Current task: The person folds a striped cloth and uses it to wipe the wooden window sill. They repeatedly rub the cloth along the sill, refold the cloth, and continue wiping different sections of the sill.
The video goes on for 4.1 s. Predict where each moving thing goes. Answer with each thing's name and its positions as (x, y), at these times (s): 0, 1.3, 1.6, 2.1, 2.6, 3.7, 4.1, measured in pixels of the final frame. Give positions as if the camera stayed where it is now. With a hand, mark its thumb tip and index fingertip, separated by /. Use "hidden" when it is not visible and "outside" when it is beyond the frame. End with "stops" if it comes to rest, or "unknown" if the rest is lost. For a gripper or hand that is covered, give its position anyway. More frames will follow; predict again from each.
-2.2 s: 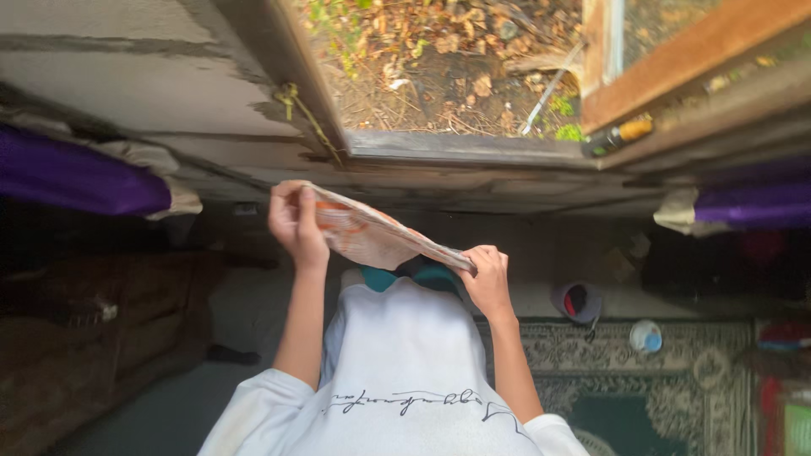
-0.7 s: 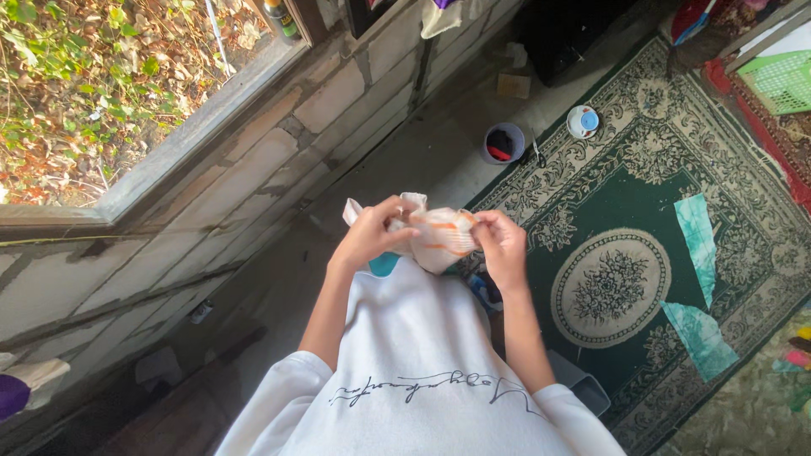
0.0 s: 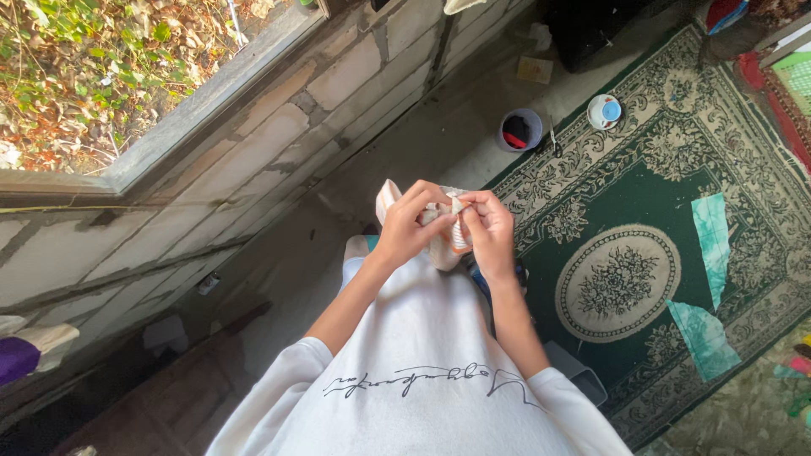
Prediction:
white cloth with orange stripes: (444, 228) (434, 210) (432, 207) (412, 202) (408, 209) (411, 201) (412, 201)
left hand: (450, 218)/(447, 203) (429, 210)/(419, 213) (431, 214)/(430, 207) (424, 210)/(421, 202) (412, 203)/(407, 198) (350, 179)/(344, 178) (352, 182)/(347, 180)
right hand: (465, 206)/(461, 200) (472, 197)/(471, 185) (467, 194)/(465, 190) (436, 208)/(434, 205) (426, 224)/(429, 212) (479, 219)/(491, 217) (485, 213)/(489, 211)

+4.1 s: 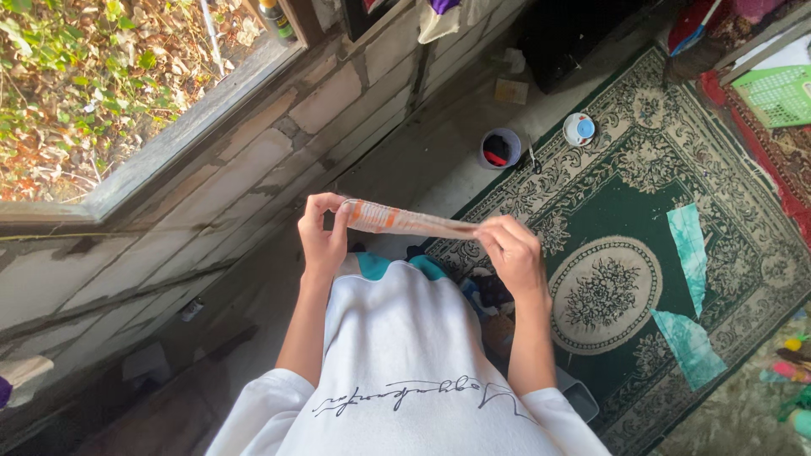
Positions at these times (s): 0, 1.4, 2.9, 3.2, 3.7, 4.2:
white cloth with orange stripes: (405, 222) (432, 216) (430, 209) (433, 209) (419, 212) (404, 225)
left hand: (347, 204)/(341, 203) (356, 195)/(393, 194) (376, 227)/(343, 178) (388, 218)/(367, 179) (371, 214)/(374, 203) (342, 203)/(341, 205)
right hand: (477, 231)/(481, 229) (489, 217)/(481, 202) (487, 201)/(483, 193) (493, 201)/(507, 172) (472, 225)/(471, 203) (469, 212)/(461, 207)

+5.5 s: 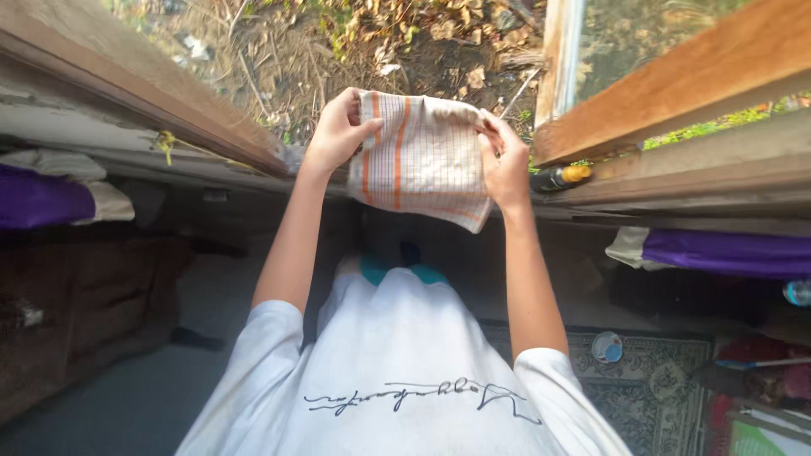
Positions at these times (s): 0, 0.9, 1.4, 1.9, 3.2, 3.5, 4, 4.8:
white cloth with orange stripes: (422, 158) (428, 188) (468, 197) (365, 186) (444, 199) (466, 204) (397, 191) (381, 189)
left hand: (380, 117)/(374, 103) (357, 198)/(374, 192) (440, 212)/(455, 184) (339, 194)/(348, 176) (419, 227)/(423, 188) (441, 237)/(450, 197) (389, 228)/(380, 182) (376, 210)/(363, 180)
right hand: (483, 132)/(485, 110) (460, 222)/(473, 197) (484, 223)/(489, 191) (391, 221)/(382, 191) (474, 228)/(466, 195) (490, 224)/(483, 201) (429, 213)/(417, 189) (417, 202)/(409, 191)

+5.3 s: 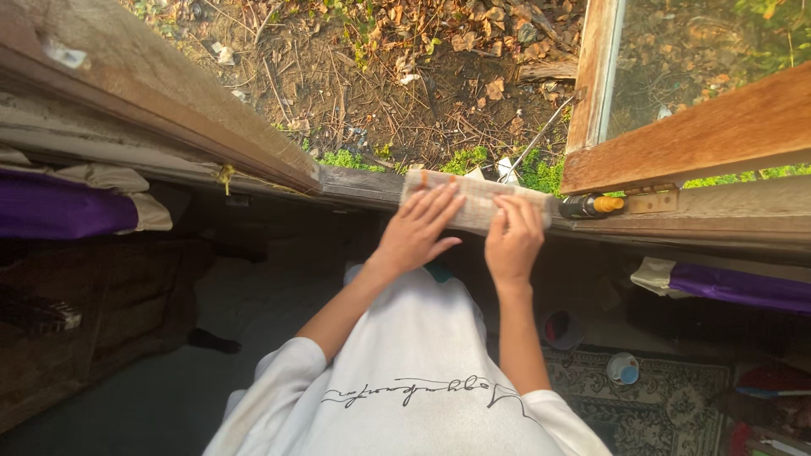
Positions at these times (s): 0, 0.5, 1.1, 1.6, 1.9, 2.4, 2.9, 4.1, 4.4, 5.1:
white cloth with orange stripes: (476, 204) (433, 198) (433, 200) (499, 208) (472, 205) (453, 206) (427, 200) (378, 190) (384, 194) (485, 213)
left hand: (458, 241)/(460, 195) (423, 220)/(414, 183) (416, 220)/(414, 188) (480, 231)/(491, 195) (444, 225)/(459, 193) (436, 222)/(445, 191) (398, 219)/(412, 190) (355, 214)/(365, 186) (373, 221)/(372, 189) (461, 237)/(479, 203)
right hand: (502, 211)/(496, 199) (461, 219)/(459, 200) (451, 224)/(451, 198) (531, 223)/(526, 207) (491, 224)/(495, 203) (483, 223)/(478, 203) (447, 220)/(450, 198) (392, 208)/(401, 186) (400, 211)/(411, 190) (501, 224)/(514, 203)

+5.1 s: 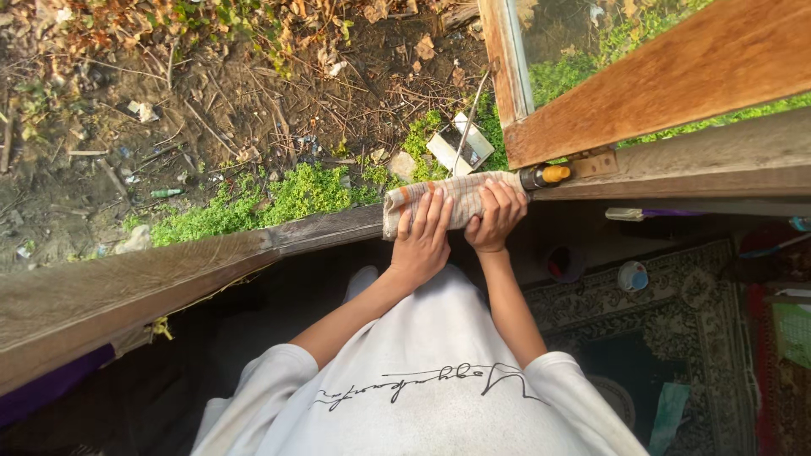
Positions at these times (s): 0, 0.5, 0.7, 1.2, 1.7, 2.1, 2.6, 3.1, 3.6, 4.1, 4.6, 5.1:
white cloth with orange stripes: (456, 203) (373, 218) (341, 228) (436, 210) (347, 232) (358, 230) (360, 230) (402, 224) (428, 225) (353, 239) (449, 220) (368, 235)
left hand: (441, 232)/(447, 196) (361, 246)/(355, 217) (337, 252)/(320, 224) (430, 243)/(423, 208) (343, 247)/(332, 226) (358, 247)/(351, 228) (358, 247)/(349, 227) (398, 242)/(396, 222) (407, 246)/(416, 224) (354, 256)/(343, 237) (433, 248)/(442, 221) (367, 255)/(357, 232)
right hand: (475, 210)/(482, 183) (390, 233)/(392, 206) (360, 241)/(354, 215) (470, 214)/(463, 202) (368, 240)/(368, 215) (381, 241)/(377, 215) (377, 238)/(377, 213) (427, 236)/(423, 210) (447, 236)/(444, 213) (391, 251)/(376, 232) (475, 228)/(468, 215) (396, 258)/(389, 234)

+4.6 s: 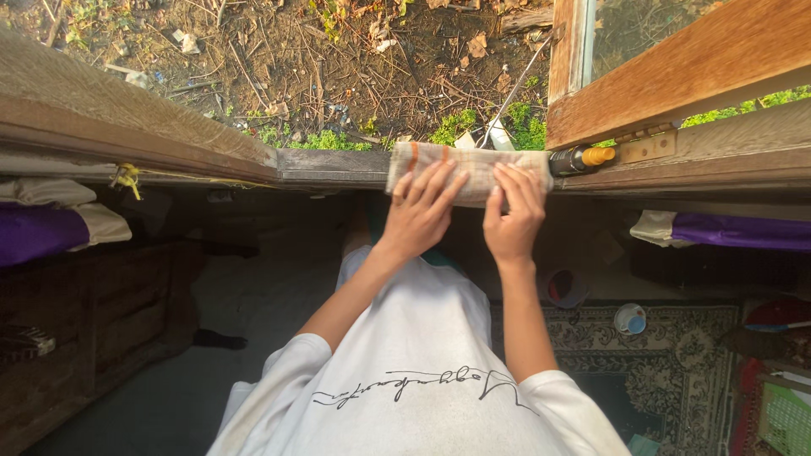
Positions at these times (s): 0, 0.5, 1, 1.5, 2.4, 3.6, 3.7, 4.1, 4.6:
white cloth with orange stripes: (470, 174) (381, 170) (442, 172) (366, 169) (358, 175) (397, 174) (433, 179) (432, 178) (401, 181)
left hand: (446, 205)/(463, 172) (375, 196)/(370, 165) (427, 197)/(434, 167) (358, 188)/(354, 164) (345, 195)/(338, 170) (385, 194)/(376, 168) (421, 203)/(415, 169) (419, 193)/(407, 171) (391, 194)/(381, 172)
right hand: (497, 186)/(493, 170) (406, 199)/(405, 171) (465, 185)/(461, 173) (399, 178)/(390, 166) (386, 190)/(381, 175) (433, 172)/(428, 174) (470, 171)/(467, 175) (461, 175)/(461, 178) (441, 193)/(434, 177)

